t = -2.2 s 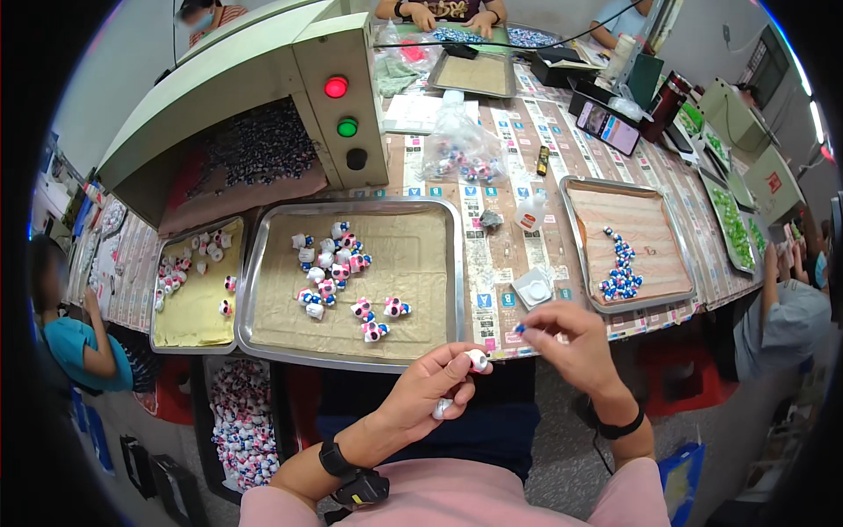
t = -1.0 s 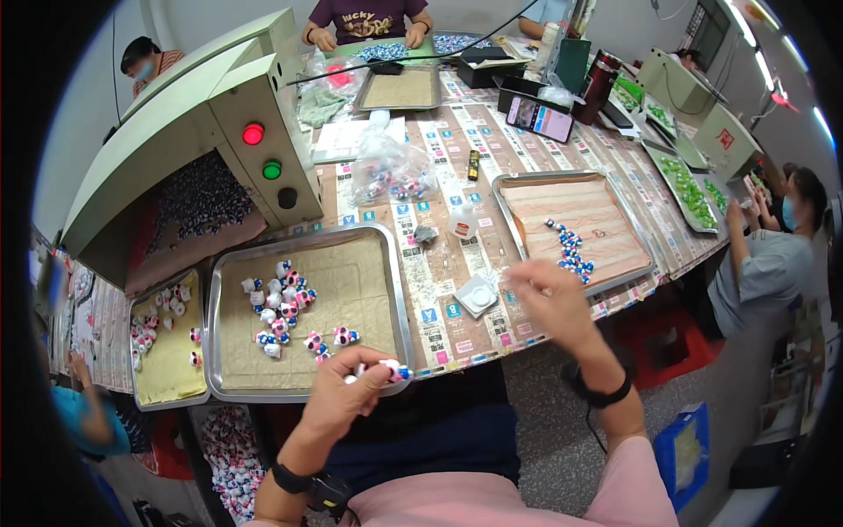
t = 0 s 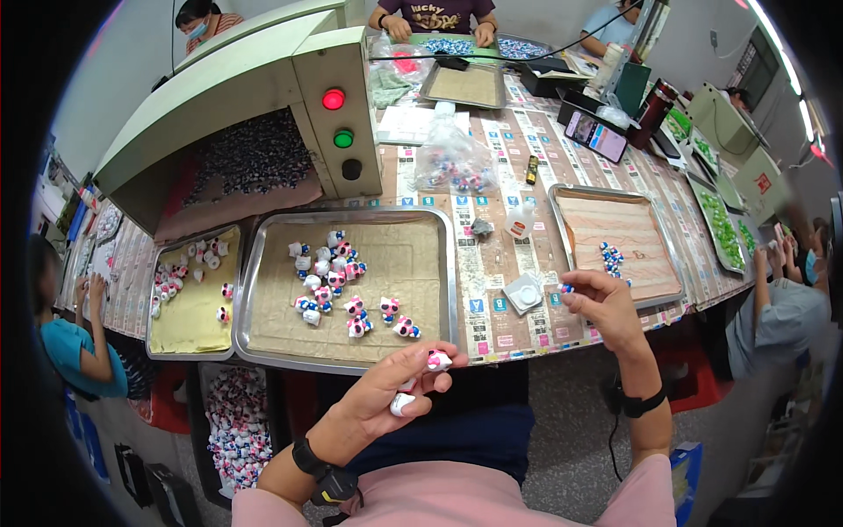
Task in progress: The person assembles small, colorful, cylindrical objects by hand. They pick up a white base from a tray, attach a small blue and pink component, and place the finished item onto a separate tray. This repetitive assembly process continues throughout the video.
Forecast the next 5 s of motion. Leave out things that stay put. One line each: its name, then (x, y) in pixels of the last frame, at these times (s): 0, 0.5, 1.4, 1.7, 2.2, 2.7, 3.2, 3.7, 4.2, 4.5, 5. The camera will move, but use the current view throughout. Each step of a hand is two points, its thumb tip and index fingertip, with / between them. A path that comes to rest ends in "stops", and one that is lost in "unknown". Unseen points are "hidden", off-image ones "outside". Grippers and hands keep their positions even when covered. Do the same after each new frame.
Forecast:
white and pink toy head: (437, 360) (447, 377) (474, 372) (474, 377) (441, 366) (377, 328) stops
small blue toy body: (566, 289) (535, 290) (492, 365) (485, 374) (456, 370) (390, 336) stops
white and pink toy head: hidden hidden hidden hidden hidden hidden (423, 359) (462, 370) (460, 373) (461, 374) (473, 369)
small blue toy body: hidden hidden hidden hidden hidden hidden (565, 293) (543, 310) (532, 290) (529, 291) (512, 336)
white and pink toy head: (400, 404) (420, 416) (439, 421) (437, 424) (434, 409) (431, 393) (428, 376) (444, 400) (438, 408) (439, 412) (452, 399)
left hand: (421, 347)/(451, 349) (432, 366)/(453, 356) (461, 376)/(474, 360) (464, 383)/(475, 366) (425, 376)/(430, 357) (373, 330)/(367, 324) (414, 357)/(427, 343) (449, 367)/(467, 351) (446, 371)/(469, 361) (449, 368)/(473, 366) (459, 369)/(477, 357)
right hand: (565, 299)/(562, 282) (539, 293)/(537, 283) (502, 374)/(497, 357) (493, 383)/(488, 368) (515, 350)/(510, 331) (599, 252)/(598, 242) (571, 297)/(562, 283) (549, 313)/(541, 298) (536, 294)/(534, 284) (536, 297)/(533, 288) (521, 342)/(516, 327)

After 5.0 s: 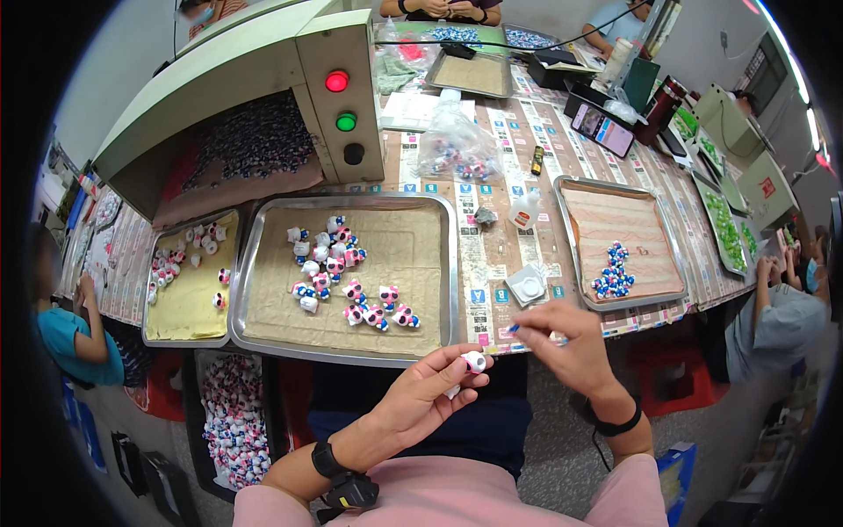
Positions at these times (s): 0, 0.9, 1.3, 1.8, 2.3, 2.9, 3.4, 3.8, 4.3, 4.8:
white and pink toy head: (474, 361) (474, 373) (394, 328) (384, 306) (388, 313) stops
small blue toy body: (515, 328) (485, 375) (405, 334) (391, 313) (396, 324) stops
white and pink toy head: (452, 391) hidden hidden hidden (452, 358) (465, 366) (461, 369) (472, 361) (480, 368) (461, 371)
small blue toy body: hidden hidden hidden hidden (574, 287) (549, 288) (535, 283) (516, 322) (491, 367) (476, 369)
left hand: (460, 361)/(478, 349) (468, 373)/(479, 366) (397, 332)/(400, 323) (378, 312)/(381, 292) (447, 364)/(457, 345) (455, 364)/(469, 349) (458, 373)/(468, 355) (466, 370)/(475, 346) (475, 379)/(478, 356) (457, 377)/(463, 358)
right hand: (524, 335)/(519, 319) (495, 381)/(488, 366) (615, 261)/(612, 252) (607, 254)/(607, 245) (587, 284)/(572, 275) (556, 293)/(549, 280) (540, 286)/(536, 275) (525, 328)/(522, 312) (500, 374)/(494, 355) (490, 376)/(481, 353)

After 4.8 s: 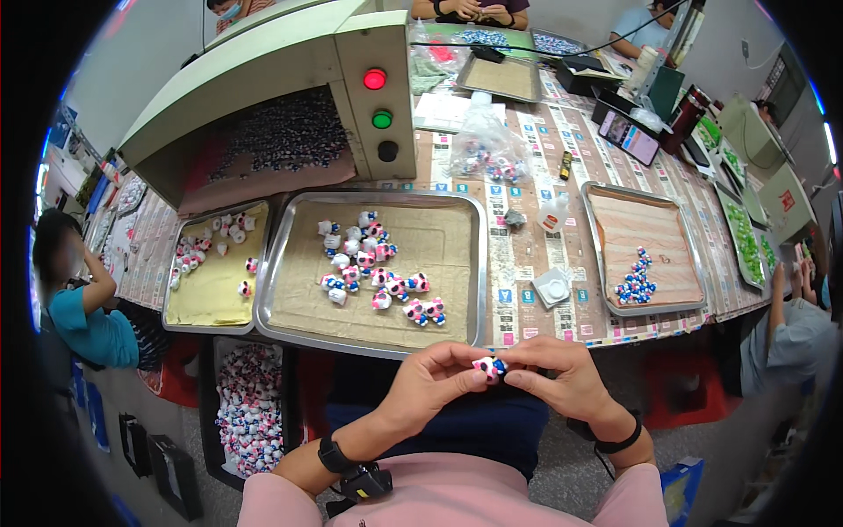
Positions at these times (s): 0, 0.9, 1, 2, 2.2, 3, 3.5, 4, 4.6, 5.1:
white and pink toy head: (485, 369) (383, 299) stops
handful of white and pink toy heads: hidden hidden hidden (199, 275) (208, 277) (223, 280) (424, 384) (457, 397) (467, 408) (468, 397)
white and pink toy head: hidden hidden hidden hidden hidden hidden (450, 345) (481, 362) (501, 366) (511, 351)
small blue toy body: hidden hidden hidden hidden hidden (633, 263) (575, 327) (567, 291) (559, 289) (529, 350)
left hand: (480, 375)/(487, 356) (258, 264)/(224, 236) (260, 258)/(226, 230) (193, 257)/(204, 249) (199, 258)/(210, 247) (216, 247)/(226, 239) (433, 331)/(462, 333) (468, 350)/(496, 359) (488, 356)/(507, 360) (499, 353)/(509, 346)
right hand: (512, 375)/(505, 351) (536, 366)/(533, 357) (535, 367)/(532, 357) (605, 311)/(603, 302) (648, 278)/(649, 268) (628, 268)/(631, 256) (578, 335)/(577, 316) (573, 297)/(570, 285) (567, 291)/(564, 283) (538, 354)/(535, 337)

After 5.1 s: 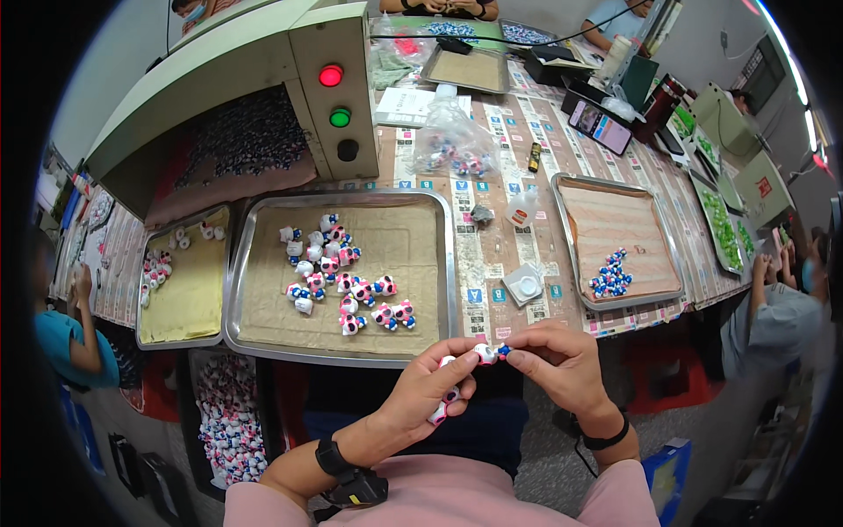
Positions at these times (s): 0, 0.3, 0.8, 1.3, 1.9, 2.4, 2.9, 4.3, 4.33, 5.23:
handful of white and pink toy heads: (444, 402) (442, 406) (439, 377) (383, 314) (374, 333) (410, 374) (422, 387) (446, 371) (445, 371) (271, 316)
white and pink toy head: (485, 353) (483, 361) (478, 361) (408, 306) (412, 285) stops
small blue toy body: (503, 352) (497, 358) (495, 359) (422, 307) (422, 279) stops
white and pink toy head: hidden hidden hidden hidden hidden (438, 336) (440, 346) (481, 366) (481, 366) (315, 311)
small blue toy body: hidden hidden hidden hidden (613, 259) (553, 297) (535, 282) (493, 366) (493, 365) (326, 310)
left hand: (472, 356)/(482, 347) (476, 363)/(484, 356) (475, 362)/(479, 357) (413, 312)/(406, 301) (379, 273)/(388, 297) (420, 330)/(444, 326) (427, 341)/(447, 337) (478, 369)/(483, 359) (478, 370)/(483, 360) (288, 311)/(286, 296)
right hand: (513, 356)/(509, 339) (505, 365)/(502, 348) (499, 368)/(496, 348) (629, 258)/(626, 246) (615, 266)/(615, 253) (560, 303)/(555, 287) (538, 286)/(536, 278) (502, 372)/(497, 356) (502, 373)/(497, 357) (634, 268)/(632, 256)

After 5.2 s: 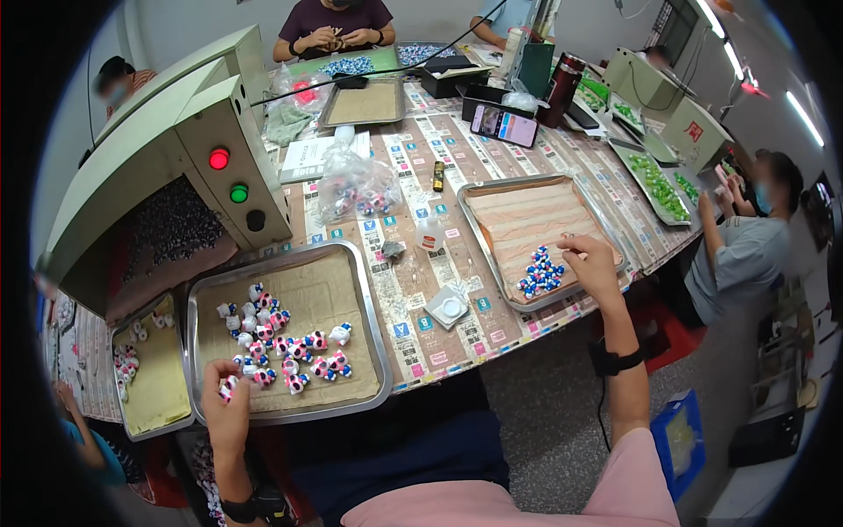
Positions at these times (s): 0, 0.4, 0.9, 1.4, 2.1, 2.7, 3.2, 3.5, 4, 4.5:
handful of white and pink toy heads: (229, 389) (288, 403) (361, 430) (367, 448) (374, 435) (369, 416) (369, 415) (317, 413) (248, 384) (292, 411)
white and pink toy head: hidden (294, 397) (371, 392) (381, 404) (390, 403) (402, 399) (400, 402) (348, 394) (242, 359) (225, 355)
small blue toy body: hidden (539, 252) (503, 329) (474, 307) (453, 308) (412, 390) (408, 398) (361, 392) (230, 359) (217, 359)
left hand: (243, 381)/(237, 368) (302, 400)/(310, 378) (352, 377)/(386, 366) (374, 403)/(400, 391) (373, 394)/(400, 392) (395, 402)/(405, 386) (397, 405)/(407, 390) (343, 395)/(354, 384) (265, 379)/(260, 367) (275, 370)/(288, 375)
right hand: (567, 256)/(562, 245) (544, 257)/(536, 247) (504, 338)/(500, 322) (480, 311)/(473, 299) (464, 309)/(459, 301) (425, 395)/(417, 384) (420, 403)/(412, 390) (426, 396)/(413, 374) (568, 273)/(565, 263) (527, 257)/(528, 251)

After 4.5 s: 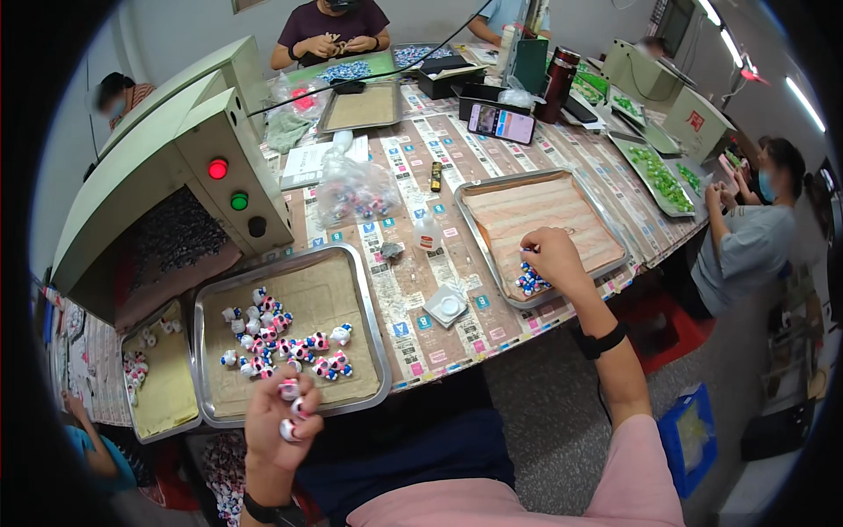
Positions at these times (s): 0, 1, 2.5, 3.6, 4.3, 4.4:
handful of white and pink toy heads: (294, 411) (359, 435) (377, 418) (249, 424) (375, 409) (375, 412)
white and pink toy head: (290, 389) (376, 408) (401, 409) hidden (244, 386) (244, 386)
small blue toy body: (524, 250) (456, 300) (413, 402) hidden (253, 385) (253, 385)
small blue toy body: hidden hidden hidden (510, 266) (463, 304) (459, 303)
left hand: (277, 371)/(289, 375) (367, 403)/(381, 393) (402, 416)/(403, 395) (249, 391)/(248, 378) (369, 386)/(391, 372) (369, 396)/(389, 376)
right hand: (525, 254)/(526, 247) (463, 302)/(458, 292) (419, 409)/(407, 396) (517, 265)/(508, 257) (471, 307)/(465, 297) (465, 307)/(460, 297)

